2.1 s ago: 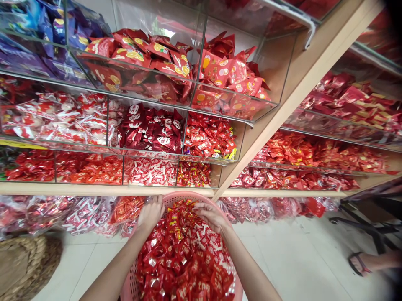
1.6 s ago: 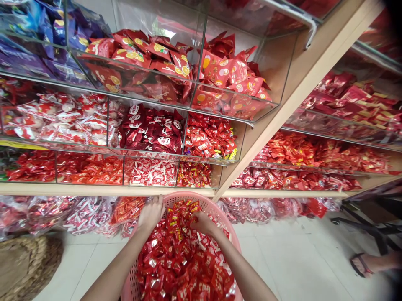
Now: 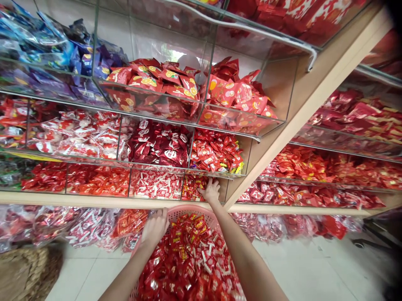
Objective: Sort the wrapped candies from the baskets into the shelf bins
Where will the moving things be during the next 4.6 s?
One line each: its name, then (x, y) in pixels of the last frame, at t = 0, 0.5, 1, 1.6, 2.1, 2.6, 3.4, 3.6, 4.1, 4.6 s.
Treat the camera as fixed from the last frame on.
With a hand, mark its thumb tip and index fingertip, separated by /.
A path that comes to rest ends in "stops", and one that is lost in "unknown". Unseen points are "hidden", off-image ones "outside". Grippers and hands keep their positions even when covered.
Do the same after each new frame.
pink plastic basket of wrapped candies: (187, 266) (189, 267) (188, 267) (191, 268) (190, 273) (189, 272) (190, 274) (189, 273) (188, 274) (188, 276)
handful of small red and gold candies: hidden hidden hidden hidden (195, 213) (188, 221) (200, 224) (199, 224) (193, 219) (199, 222)
right hand: (199, 188)/(210, 178) (199, 190)/(207, 180) (201, 187)/(205, 181) (211, 180)/(211, 180) (193, 219)/(193, 218) (182, 234)/(191, 230) (195, 218)/(195, 217) (194, 219)/(194, 218) (190, 219)/(195, 222) (195, 221)/(197, 222)

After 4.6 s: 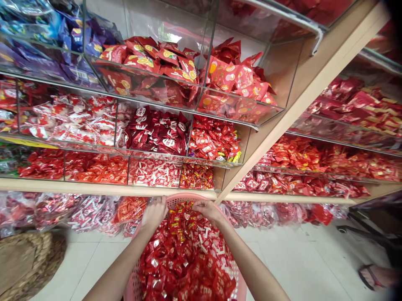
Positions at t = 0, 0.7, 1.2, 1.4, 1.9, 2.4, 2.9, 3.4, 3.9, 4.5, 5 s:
handful of small red and gold candies: (196, 208) (187, 217) (197, 217) (199, 217) (199, 212) (199, 212) (207, 185) hidden hidden hidden hidden
right hand: (192, 207)/(194, 208) (183, 221)/(187, 224) (192, 207)/(192, 213) (195, 211)/(196, 212) (195, 211)/(196, 212) (195, 209)/(196, 212) (204, 184)/(205, 184) (198, 187)/(209, 175) (198, 188)/(203, 179) (199, 181)/(202, 179) (204, 182)/(204, 185)

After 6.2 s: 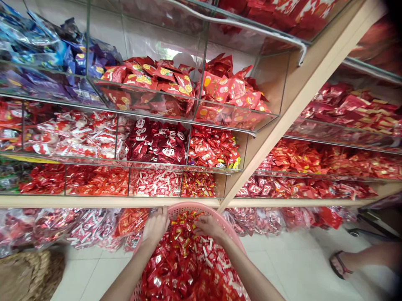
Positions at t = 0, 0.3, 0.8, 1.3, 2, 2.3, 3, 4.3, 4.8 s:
pink plastic basket of wrapped candies: (190, 263) (190, 265) (192, 261) (190, 251) (191, 263) (190, 264) (190, 270) (190, 264) (188, 255)
handful of small red and gold candies: (197, 222) (193, 226) (206, 190) hidden hidden hidden hidden hidden hidden
handful of small red and gold candies: hidden hidden hidden hidden (207, 183) (198, 198) (190, 216) (188, 217) hidden
left hand: (165, 215)/(165, 210) (166, 216)/(166, 209) (159, 225)/(159, 210) (156, 226)/(156, 213) stops
right hand: (192, 222)/(198, 225) (187, 224)/(194, 228) (201, 189)/(204, 190) (194, 194)/(197, 188) (204, 181)/(204, 184) (194, 198)/(193, 195) (187, 219)/(184, 218) (187, 215)/(184, 211) (189, 190)/(199, 179)

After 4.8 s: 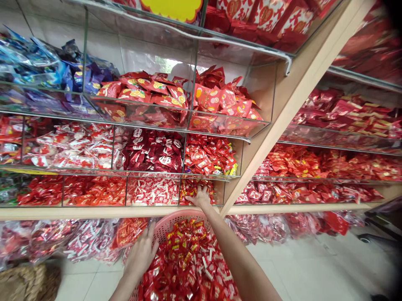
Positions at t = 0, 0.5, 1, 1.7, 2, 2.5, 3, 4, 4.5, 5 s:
pink plastic basket of wrapped candies: (187, 268) (188, 269) (189, 271) (188, 281) (189, 284) (189, 287) (189, 286) (189, 283) stops
small red wrapped candy: hidden hidden (201, 190) (204, 199) (199, 216) hidden hidden hidden hidden hidden
handful of small red and gold candies: hidden hidden hidden hidden hidden (188, 233) (177, 241) (176, 233) (175, 232) (194, 227)
right hand: (188, 198)/(198, 186) (193, 194)/(197, 189) (195, 189)/(197, 187) (208, 195)/(205, 199) (203, 211)/(198, 213) (180, 233)/(182, 234) (175, 245)/(172, 242) (174, 235)/(173, 230) (173, 234)/(172, 229) (191, 220)/(190, 220)

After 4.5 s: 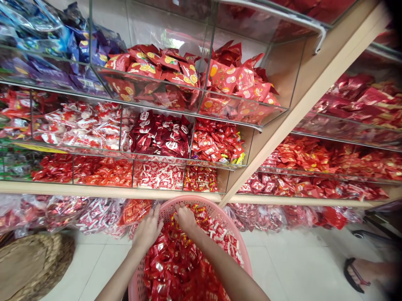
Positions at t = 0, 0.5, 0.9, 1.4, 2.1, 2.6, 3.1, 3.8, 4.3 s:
handful of small red and gold candies: (178, 214) (197, 210) (200, 210) (193, 217) (192, 218) hidden hidden hidden hidden
right hand: (176, 216)/(175, 211) (194, 204)/(193, 205) (195, 207)/(197, 203) (188, 214)/(191, 215) (188, 219)/(190, 216) (197, 186)/(202, 179) (195, 189)/(198, 183) stops

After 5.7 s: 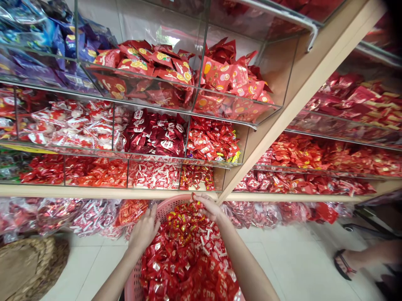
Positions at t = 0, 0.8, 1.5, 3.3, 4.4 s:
handful of small red and gold candies: (198, 203) (193, 201) (202, 211) (204, 213) (200, 206)
right hand: (194, 197)/(194, 197) (187, 201)/(189, 201) (196, 210)/(199, 208) (203, 203)/(203, 207) (194, 203)/(197, 206)

